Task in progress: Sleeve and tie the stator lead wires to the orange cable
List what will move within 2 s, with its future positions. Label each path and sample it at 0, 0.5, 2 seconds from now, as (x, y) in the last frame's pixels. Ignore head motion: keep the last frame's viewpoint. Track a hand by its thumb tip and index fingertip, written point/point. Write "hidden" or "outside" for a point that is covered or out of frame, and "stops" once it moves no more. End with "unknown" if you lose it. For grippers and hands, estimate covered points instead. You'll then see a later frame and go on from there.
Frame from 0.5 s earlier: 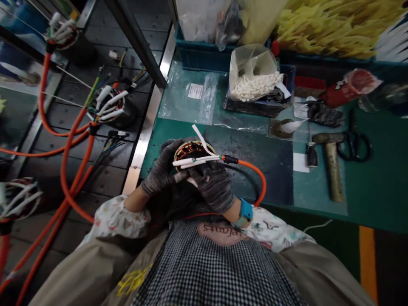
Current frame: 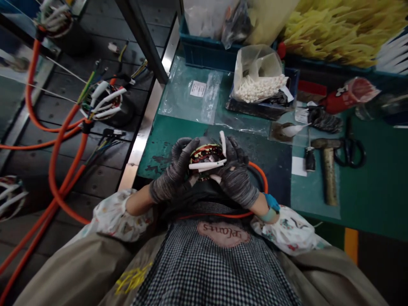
copper-wound stator with white sleeved leads and orange cable: (207, 157) (206, 158) (206, 140)
left hand: (200, 173)/(199, 141) (201, 175)/(201, 143) (197, 151)/(198, 120)
right hand: (209, 167)/(209, 150) (208, 175)/(210, 166) unknown

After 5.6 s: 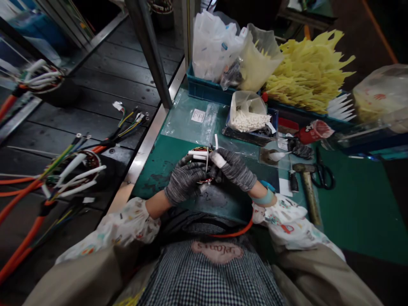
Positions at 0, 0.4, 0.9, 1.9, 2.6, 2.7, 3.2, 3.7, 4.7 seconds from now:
thin white tie: hidden hidden hidden hidden hidden (245, 147) (227, 177) (213, 198) (207, 186)
left hand: (209, 180)/(212, 175) (208, 180)/(211, 173) (210, 180)/(211, 175) (191, 183)/(199, 179) (203, 185)/(200, 181) (203, 187)/(201, 182) (203, 184)/(203, 181) (203, 187)/(203, 181) (204, 186)/(207, 182)

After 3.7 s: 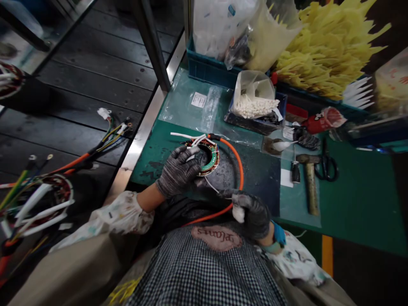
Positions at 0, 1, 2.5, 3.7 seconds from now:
copper-wound stator with white sleeved leads and orange cable: (203, 156) (203, 157) (195, 157) (202, 172)
thin white tie: (212, 187) (206, 175) hidden (208, 209)
small white glue bottle: (280, 145) (280, 145) (280, 145) (215, 193)
right hand: (227, 199)/(214, 209) (206, 165)/(202, 163) (289, 153)/(291, 153) (206, 193)/(210, 185)

